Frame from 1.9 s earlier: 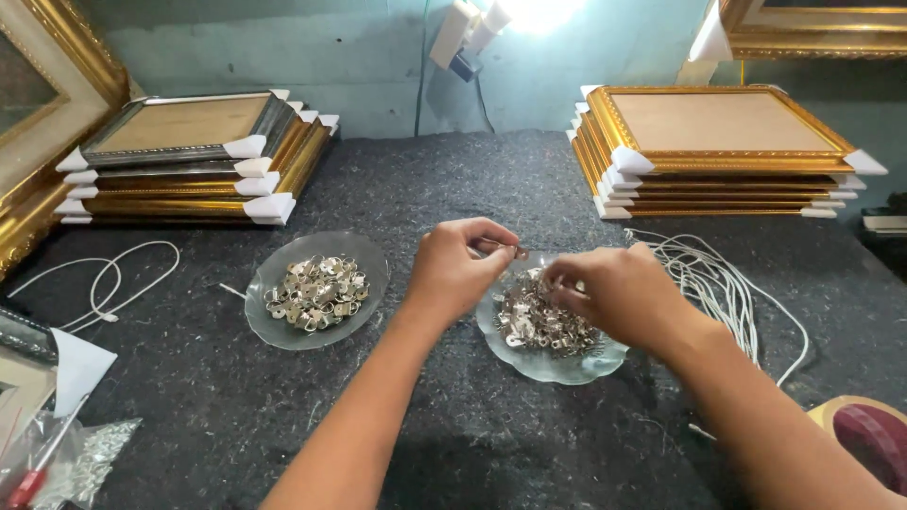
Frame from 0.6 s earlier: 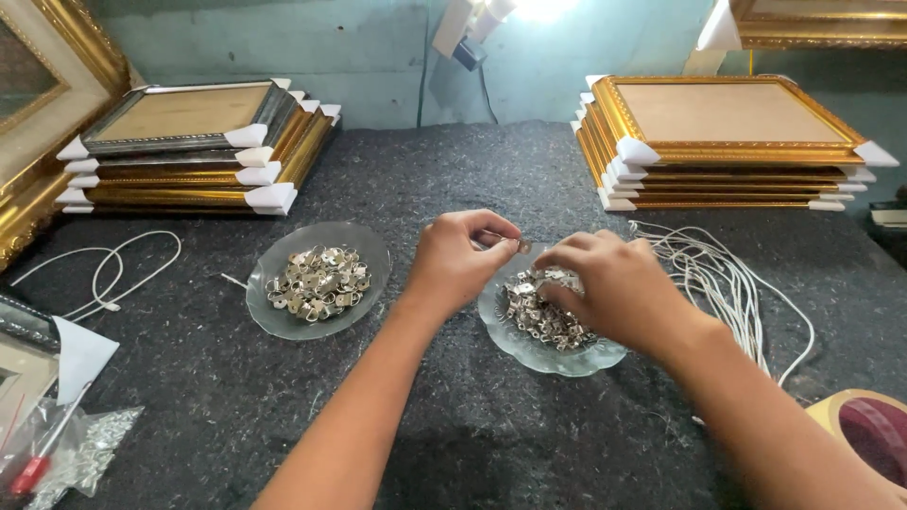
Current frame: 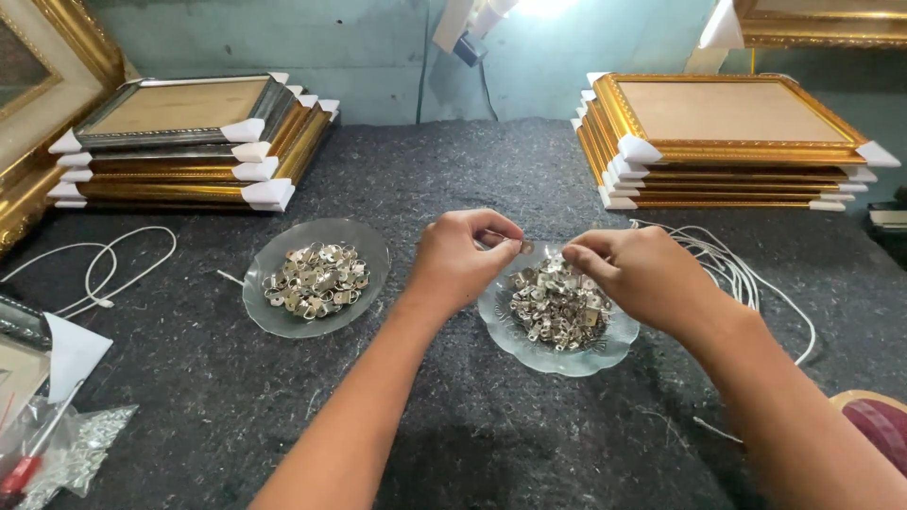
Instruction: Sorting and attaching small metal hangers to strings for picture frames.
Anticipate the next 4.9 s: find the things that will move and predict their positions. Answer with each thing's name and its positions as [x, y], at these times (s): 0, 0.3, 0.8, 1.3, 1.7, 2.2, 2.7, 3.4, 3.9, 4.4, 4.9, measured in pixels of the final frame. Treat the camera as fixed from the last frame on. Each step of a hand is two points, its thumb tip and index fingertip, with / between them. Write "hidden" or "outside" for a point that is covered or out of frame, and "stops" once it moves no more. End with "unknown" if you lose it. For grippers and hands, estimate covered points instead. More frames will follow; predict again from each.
small metal hanger clip: [526, 246] [525, 245] [532, 271] [473, 220] [494, 225] [496, 235] [508, 250] [517, 253] stops
left hand: [515, 249]/[521, 236] [514, 247]/[520, 234] [522, 276]/[535, 269] [457, 217]/[471, 206] [474, 220]/[489, 210] [486, 242]/[490, 228] [501, 247]/[504, 237] [505, 254]/[511, 246] stops
right hand: [575, 254]/[567, 258] [542, 275]/[535, 287] [582, 289]/[577, 288] [479, 327]/[464, 294] [466, 312]/[468, 318] [567, 274]/[599, 300] [561, 291]/[548, 272] [577, 280]/[568, 265] [559, 321]/[565, 314] [561, 310]/[555, 294] [589, 288]/[587, 292]

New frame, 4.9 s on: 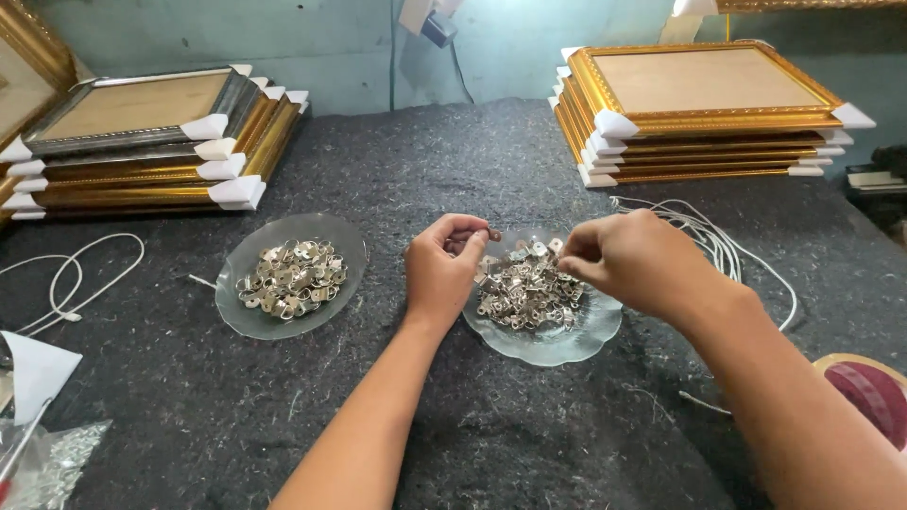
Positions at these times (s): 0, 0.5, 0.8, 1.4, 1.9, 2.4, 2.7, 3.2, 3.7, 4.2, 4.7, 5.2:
right hand: [565, 267]/[565, 270] [565, 271]/[567, 268] [538, 277]/[534, 250] [547, 287]/[531, 266] [545, 259]/[534, 243] [513, 296]/[503, 275] [545, 262]/[535, 247] [543, 270]/[530, 258] [551, 256]/[525, 233] [542, 276]/[533, 273] [563, 297]/[565, 291] [540, 281]/[540, 270]

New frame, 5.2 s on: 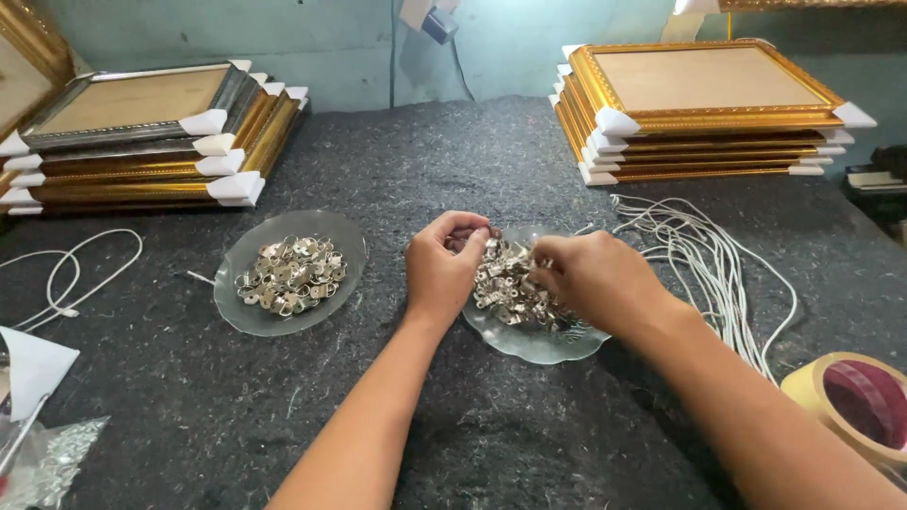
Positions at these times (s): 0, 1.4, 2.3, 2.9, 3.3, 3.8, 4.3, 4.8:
right hand: [541, 279]/[541, 268] [514, 328]/[498, 260] [567, 296]/[561, 288] [590, 283]/[578, 280] [556, 283]/[555, 277] [551, 290]/[553, 287] [560, 277]/[561, 285] [544, 294]/[542, 283]

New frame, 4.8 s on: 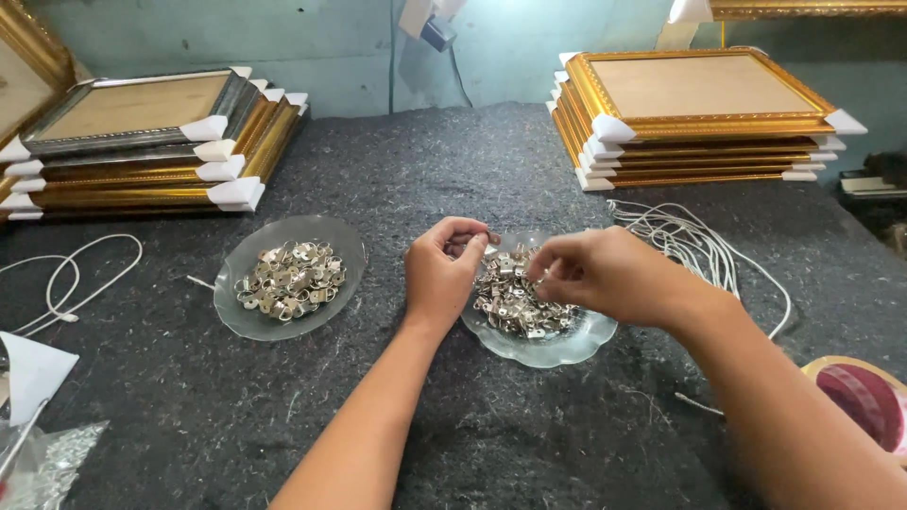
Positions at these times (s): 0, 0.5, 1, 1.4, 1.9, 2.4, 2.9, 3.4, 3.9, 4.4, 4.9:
small metal hanger clip: [493, 238] [495, 221] [526, 215] [515, 209] [523, 207] [530, 205] [534, 206] [532, 207] [523, 203] [528, 188] [537, 197]
small metal hanger ring: hidden hidden [543, 246] [532, 215] [535, 212] [542, 203] [545, 204] [538, 204] [526, 206] [531, 198] hidden
left hand: [482, 238]/[487, 230] [486, 228]/[491, 216] [517, 223]/[521, 207] [502, 214]/[505, 197] [504, 209]/[506, 196] [511, 211]/[513, 197] [513, 208]/[515, 194] [519, 205]/[518, 196] [515, 196]/[509, 179] [525, 195]/[521, 181] [533, 205]/[517, 189]
right hand: [539, 298]/[538, 288] [558, 290]/[556, 298] [555, 259]/[549, 261] [552, 214]/[535, 210] [542, 204]/[532, 227] [553, 194]/[539, 226] [548, 205]/[544, 240] [546, 196]/[542, 252] [526, 215]/[532, 199] [533, 206]/[543, 162] [549, 189]/[544, 185]

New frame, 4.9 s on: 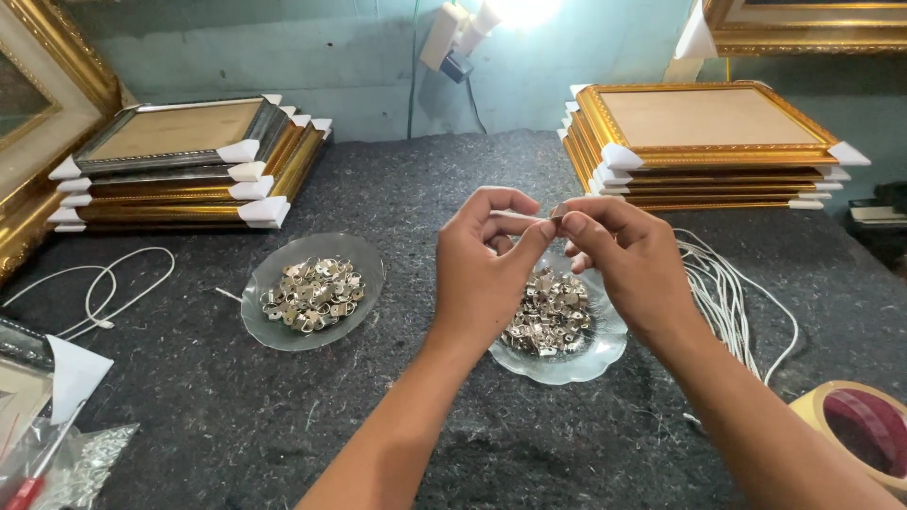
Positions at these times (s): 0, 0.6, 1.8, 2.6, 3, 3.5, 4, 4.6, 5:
small metal hanger clip: [554, 221] [560, 221] [518, 239] [520, 271] [519, 272] [520, 272] [520, 271] [518, 271] [523, 255]
left hand: [550, 228]/[536, 213] [551, 226]/[546, 217] [513, 241]/[510, 233] [518, 276]/[517, 269] [517, 276]/[518, 269] [517, 276]/[518, 269] [518, 276]/[519, 269] [517, 277]/[518, 268] [515, 259]/[517, 255]
right hand: [565, 214]/[560, 210] [575, 205]/[561, 221] [602, 207]/[573, 222] [572, 243]/[549, 262] [570, 253]/[552, 261] [571, 251]/[556, 259] [571, 253]/[554, 260] [568, 252]/[553, 260] [573, 250]/[563, 243]

